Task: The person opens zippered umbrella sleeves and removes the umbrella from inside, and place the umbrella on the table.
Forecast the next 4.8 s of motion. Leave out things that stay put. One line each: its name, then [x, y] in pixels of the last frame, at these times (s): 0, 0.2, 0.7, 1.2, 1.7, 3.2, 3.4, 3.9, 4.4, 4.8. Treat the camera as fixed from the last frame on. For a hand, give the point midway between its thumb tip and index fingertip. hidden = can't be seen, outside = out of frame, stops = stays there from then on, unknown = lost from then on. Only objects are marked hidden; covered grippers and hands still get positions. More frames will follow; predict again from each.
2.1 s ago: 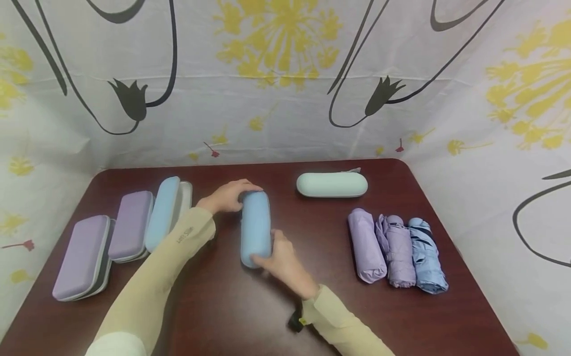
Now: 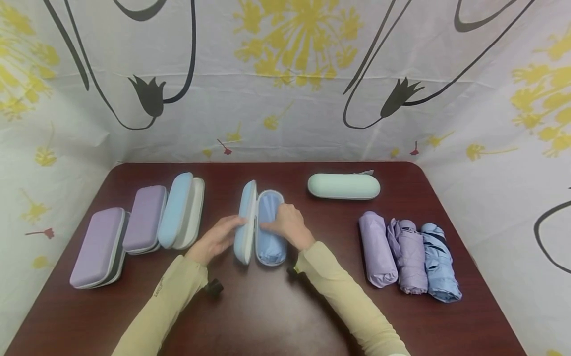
light blue zippered umbrella case: [260, 225] [259, 226] [260, 225] [257, 225] [241, 218] [215, 211] [214, 211] [213, 210] [207, 210] [207, 210]
plain blue folded umbrella: [270, 228] [270, 229] [274, 228] [276, 227] [307, 223] [400, 246] stops
left hand: [254, 222] [254, 222] [257, 222] [256, 222] [235, 213] [218, 207] [217, 207] [216, 206] [229, 193] [280, 181]
right hand: [274, 224] [273, 224] [273, 222] [281, 219] [314, 212] [403, 236] [401, 236] [400, 233] [397, 222] [385, 191]

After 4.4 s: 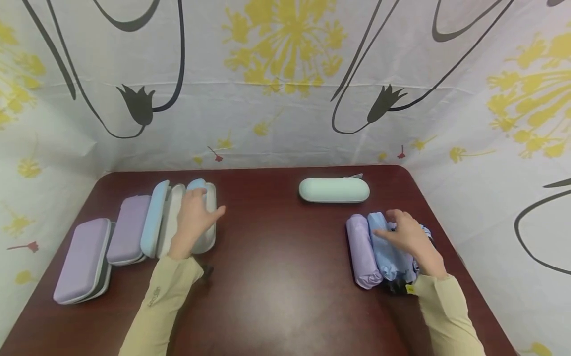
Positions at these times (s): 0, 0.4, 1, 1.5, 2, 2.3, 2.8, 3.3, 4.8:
mint green zippered umbrella case: [334, 190] [334, 190] [335, 190] [335, 189] [322, 190] [300, 191] [284, 200] [282, 216] [280, 230]
left hand: [220, 199] [272, 186] [303, 181] [309, 183] [297, 184] [277, 187] [259, 197] [254, 212] [265, 229]
right hand: [386, 223] [374, 194] [368, 185] [366, 186] [351, 189] [333, 190] [318, 195] [318, 210] [311, 216]

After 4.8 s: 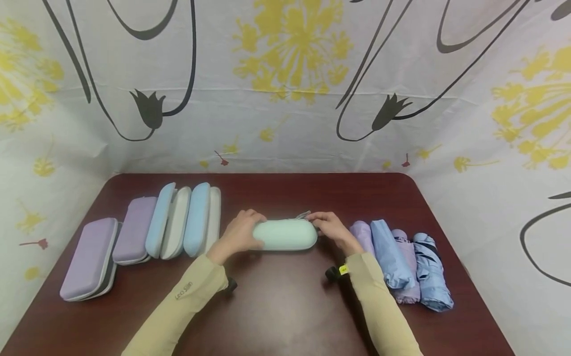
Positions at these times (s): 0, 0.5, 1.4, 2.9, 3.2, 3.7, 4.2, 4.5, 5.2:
right hand: [315, 221] [311, 221] [313, 222] [328, 234] [328, 237] [328, 240] [326, 243] [321, 243] [316, 242]

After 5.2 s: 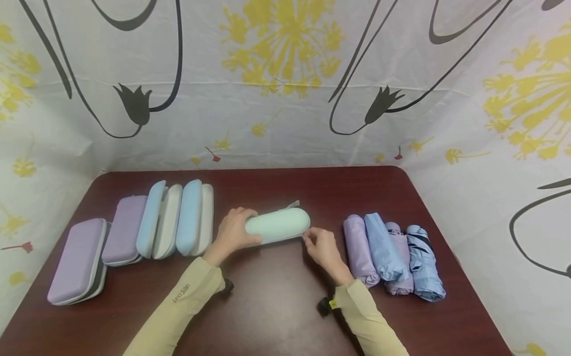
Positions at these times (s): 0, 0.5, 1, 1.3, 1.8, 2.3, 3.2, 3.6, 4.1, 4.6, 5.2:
left hand: [263, 227] [263, 227] [264, 228] [264, 228] [264, 228] [265, 230] [271, 232] [265, 204] [285, 195] [282, 198] [272, 197]
right hand: [310, 238] [307, 236] [301, 236] [300, 236] [295, 239] [290, 240] [292, 236] [294, 235] [295, 236] [294, 235] [297, 242]

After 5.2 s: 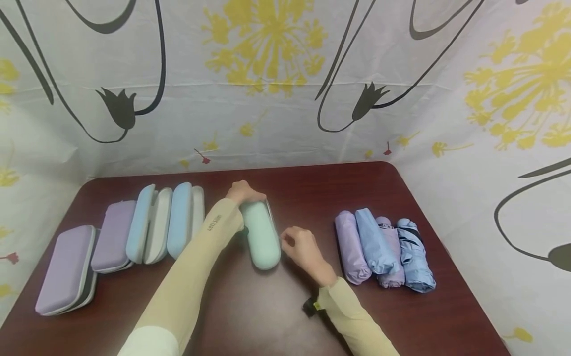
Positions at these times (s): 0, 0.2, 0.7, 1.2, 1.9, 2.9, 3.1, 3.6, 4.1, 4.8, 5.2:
mint green zippered umbrella case: [261, 232] [262, 232] [263, 232] [265, 231] [265, 231] [271, 226] stops
left hand: [263, 196] [261, 197] [259, 196] [254, 209] [252, 213] [253, 216] [253, 217] [253, 220] [252, 221] [247, 225] [248, 227]
right hand: [288, 240] [291, 242] [294, 238] [296, 236] [302, 240] [314, 249] [315, 246] [315, 242] [312, 239] [311, 237] [297, 238]

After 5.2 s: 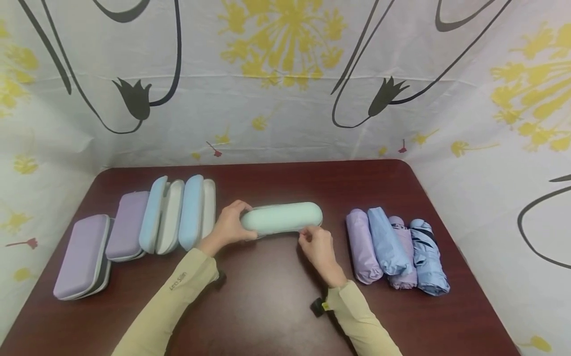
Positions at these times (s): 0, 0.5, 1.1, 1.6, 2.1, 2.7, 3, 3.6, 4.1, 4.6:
mint green zippered umbrella case: [282, 219] [282, 218] [282, 218] [280, 219] [282, 221] [282, 228] [278, 231] stops
left hand: [258, 222] [259, 221] [259, 221] [259, 221] [260, 218] [264, 205] [269, 203] [276, 200] [268, 207] [273, 224]
right hand: [307, 235] [301, 236] [285, 238] [297, 215] [306, 209] [301, 229] [296, 238] [289, 240] [295, 223] [293, 225]

